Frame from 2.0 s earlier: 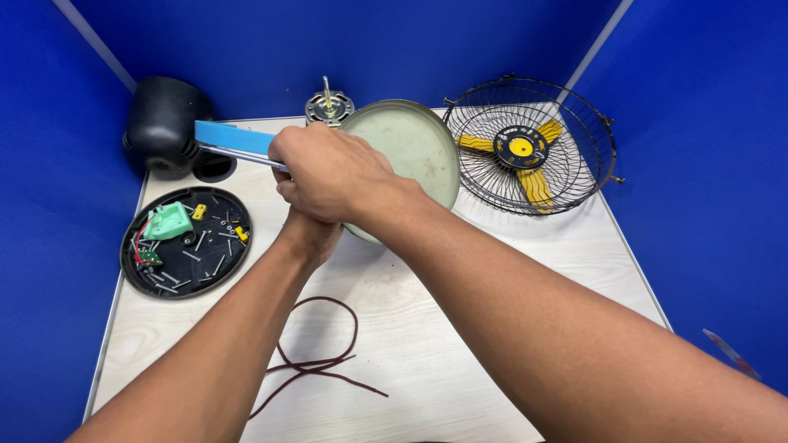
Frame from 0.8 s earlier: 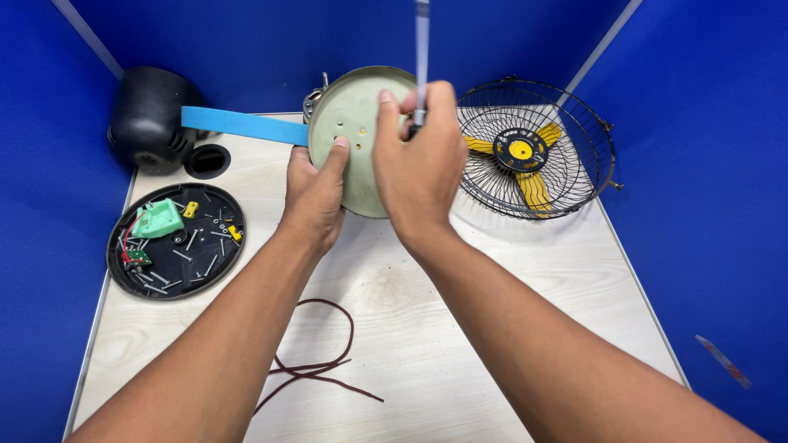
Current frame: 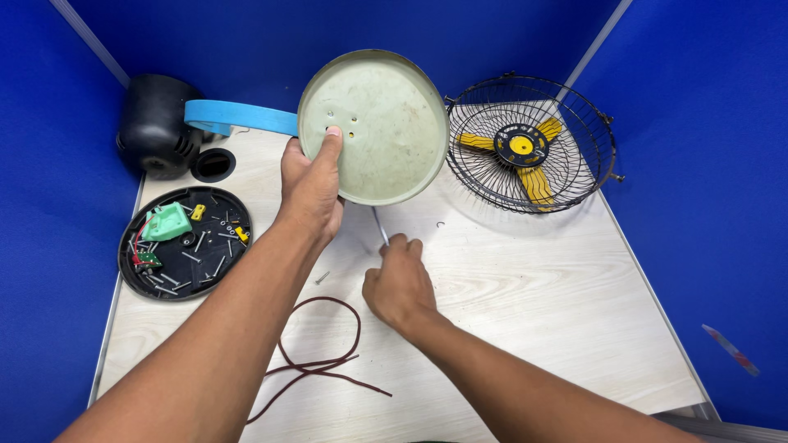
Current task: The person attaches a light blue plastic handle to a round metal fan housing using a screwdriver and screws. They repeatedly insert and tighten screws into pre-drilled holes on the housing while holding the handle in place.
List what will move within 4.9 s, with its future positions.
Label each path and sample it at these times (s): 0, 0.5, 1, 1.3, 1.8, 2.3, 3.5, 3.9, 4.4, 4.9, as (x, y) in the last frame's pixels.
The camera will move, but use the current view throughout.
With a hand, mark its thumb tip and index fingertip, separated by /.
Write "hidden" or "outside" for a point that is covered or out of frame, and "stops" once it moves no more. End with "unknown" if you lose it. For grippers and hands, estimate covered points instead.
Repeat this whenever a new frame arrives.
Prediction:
round pale green metal housing: (373, 127) (359, 130) (357, 122) (351, 119) (350, 124) (341, 133) (347, 133) (344, 136) (358, 124) (351, 112)
curved light blue plastic handle: (236, 113) (216, 104) (207, 90) (201, 90) (202, 96) (197, 109) (211, 119) (207, 124) (211, 114) (210, 111)
black-handled screwdriver: (389, 250) (314, 257) stops
small silver screw: hidden hidden hidden hidden hidden hidden (341, 150) (390, 127) (402, 107) (392, 79)
left hand: (335, 128)/(331, 122) (317, 127)/(316, 126) (311, 120)/(311, 129) (306, 117)/(305, 124) (304, 121)/(304, 129) (300, 132)/(295, 128) (311, 140)/(301, 128) (309, 139)/(292, 125) (326, 133)/(277, 113) (321, 124)/(295, 107)
right hand: (379, 274)/(391, 254) (278, 264)/(276, 241) (191, 285)/(193, 263) (189, 270)/(195, 264) (194, 265)/(201, 258) (291, 266)/(298, 267) (343, 140)/(351, 137) (397, 112)/(402, 113) (413, 92)/(419, 95) (405, 68)/(412, 75)

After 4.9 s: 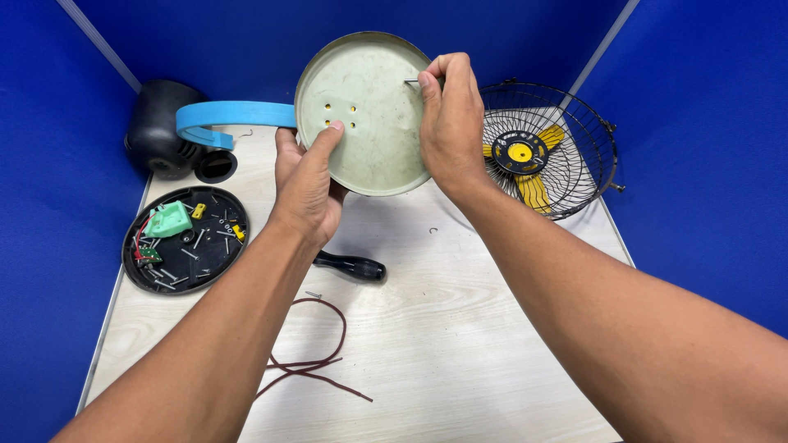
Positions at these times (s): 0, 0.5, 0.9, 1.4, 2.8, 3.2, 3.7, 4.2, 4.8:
round pale green metal housing: (369, 114) (364, 116) (368, 118) (368, 122) (372, 123) (373, 134) stops
small silver screw: (411, 82) (404, 79) (403, 84) (358, 131) (358, 132) (354, 140) (351, 138) (355, 138) (360, 138)
left hand: (340, 126)/(314, 110) (338, 131)/(319, 111) (346, 133)/(322, 109) (343, 132)/(330, 113) (343, 132)/(329, 114) (347, 139)/(329, 123) (347, 138)/(330, 122) (347, 140)/(333, 126) (350, 140)/(330, 119)
right hand: (425, 71)/(432, 79) (419, 70)/(425, 77) (415, 75)/(422, 78) (359, 124)/(370, 122) (357, 133)/(361, 125) (357, 138)/(369, 142) (347, 130)/(366, 129) (347, 115)/(377, 155) (363, 141)/(364, 131)

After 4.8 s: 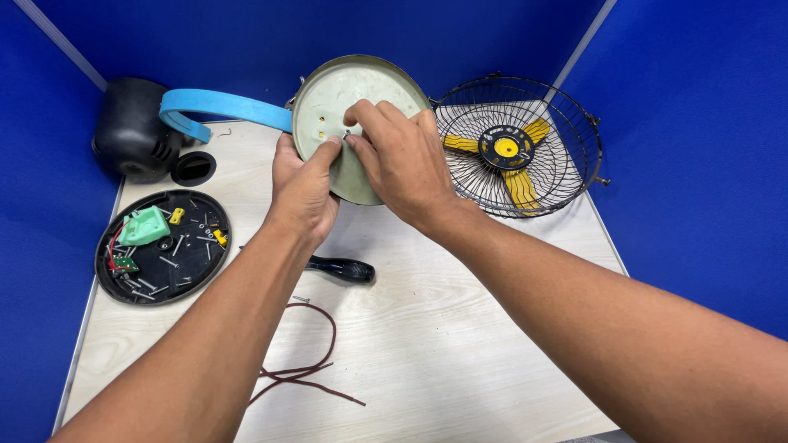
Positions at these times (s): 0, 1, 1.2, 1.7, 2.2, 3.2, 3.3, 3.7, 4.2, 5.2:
black-handled screwdriver: (318, 262) (318, 262) (318, 262) (318, 262) (322, 265) (381, 223) (397, 210) (441, 197) (431, 136) (516, 143)
small silver screw: hidden hidden hidden hidden (260, 231) (335, 219) (345, 218) (385, 212) (364, 133) hidden
right hand: (350, 139)/(351, 128) (345, 137)/(353, 134) (338, 125)/(355, 142) (348, 138)/(369, 184) (330, 290)/(339, 253) (386, 237)/(407, 232) (404, 225)/(423, 227) (443, 202)/(468, 204) (437, 146)/(458, 144) (517, 144)/(541, 141)

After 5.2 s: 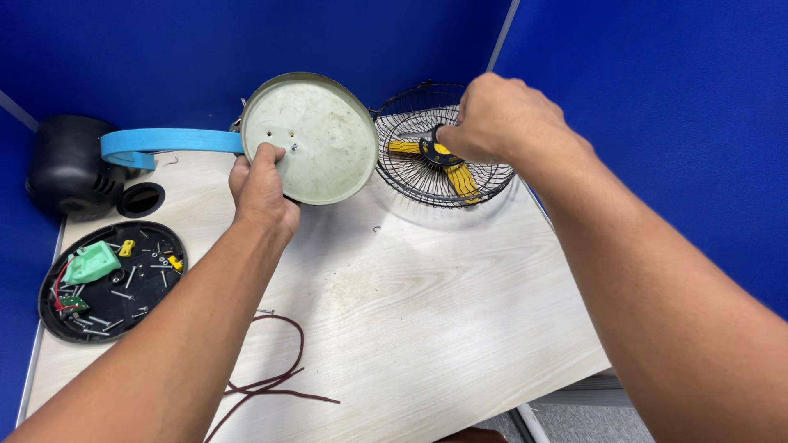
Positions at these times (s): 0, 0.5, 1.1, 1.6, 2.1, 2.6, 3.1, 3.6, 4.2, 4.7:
black-handled screwdriver: (443, 135) (435, 178) (413, 197) (387, 108) (343, 120) (326, 110) (322, 110) (318, 105) stops
small silver screw: (293, 148) (295, 148) (294, 150) (294, 146) (290, 137) (283, 133) stops
right hand: (447, 138)/(468, 133) (439, 185)/(458, 201) (413, 192)/(432, 208) (397, 135)/(416, 126) (355, 128)/(351, 111) (339, 115)/(333, 97) (344, 125)/(341, 87) (320, 96)/(344, 82) (327, 107)/(345, 78) (326, 79)/(346, 73)

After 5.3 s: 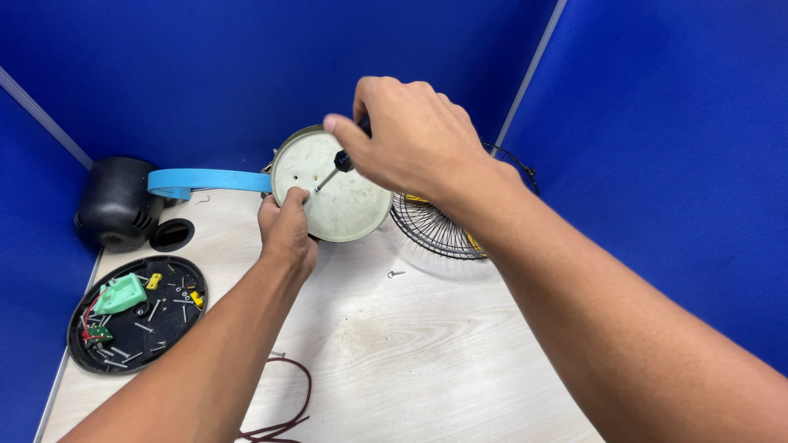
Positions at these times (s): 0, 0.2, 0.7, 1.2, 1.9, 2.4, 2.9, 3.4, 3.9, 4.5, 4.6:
round pale green metal housing: (331, 183) (330, 184) (331, 183) (331, 181) (330, 178) (330, 179) (336, 207) (342, 223) stops
curved light blue plastic handle: (204, 178) (204, 180) (204, 177) (202, 176) (201, 170) (201, 174) (206, 204) (212, 219) (212, 225) (216, 230) (216, 231)
black-handled screwdriver: (345, 160) (340, 157) (327, 157) (336, 156) (347, 159) (356, 163) (362, 227) (360, 263) (373, 258) (366, 262) (365, 260)
small silver screw: (315, 191) (314, 191) (315, 190) (314, 189) (314, 185) (313, 185) (320, 210) (327, 226) stops
left hand: (306, 190)/(297, 184) (305, 191)/(297, 183) (305, 191)/(297, 184) (304, 189)/(299, 182) (308, 184)/(292, 176) (307, 186)/(287, 178) (312, 216)/(295, 205) (316, 229)/(303, 220) stops
right hand: (342, 136)/(367, 120) (352, 152)/(358, 122) (323, 143)/(333, 104) (341, 132)/(360, 116) (354, 128)/(379, 140) (374, 169)/(378, 153) (368, 240)/(388, 232) (365, 260)/(362, 276) (367, 265)/(384, 279) (352, 277)/(366, 288) (350, 269)/(355, 281)

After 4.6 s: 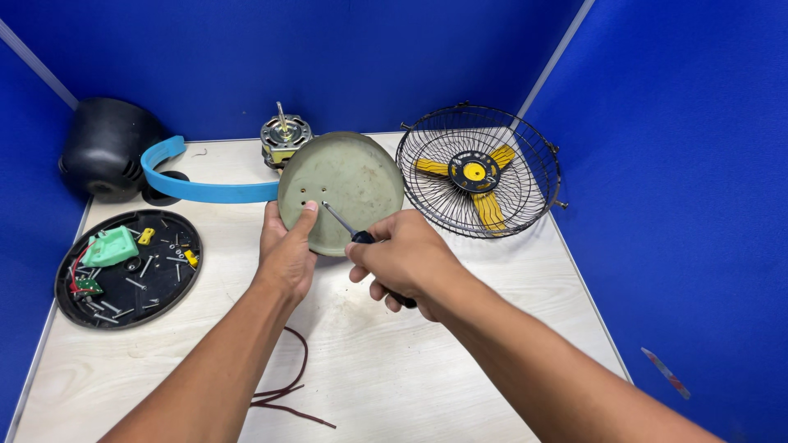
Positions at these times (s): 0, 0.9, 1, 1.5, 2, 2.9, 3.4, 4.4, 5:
curved light blue plastic handle: (202, 192) (200, 195) (197, 195) (194, 202) (192, 211) stops
black-handled screwdriver: (364, 240) (369, 253) (369, 243) (367, 219) (364, 240) (367, 245) (368, 238) (363, 231) (357, 234)
left hand: (312, 203)/(300, 191) (311, 204)/(300, 194) (310, 203)/(299, 195) (317, 201)/(301, 195) (313, 207)/(298, 200) (314, 212)/(300, 201) (316, 205)/(300, 197) (302, 186)/(296, 187) (304, 188)/(293, 187)
right hand: (349, 250)/(353, 261) (368, 270)/(385, 262) (371, 264)/(388, 265) (376, 235)/(385, 240) (375, 231)/(367, 246) (355, 232)/(354, 253) (362, 230)/(366, 247) (371, 212)/(354, 234) (348, 225)/(356, 253)

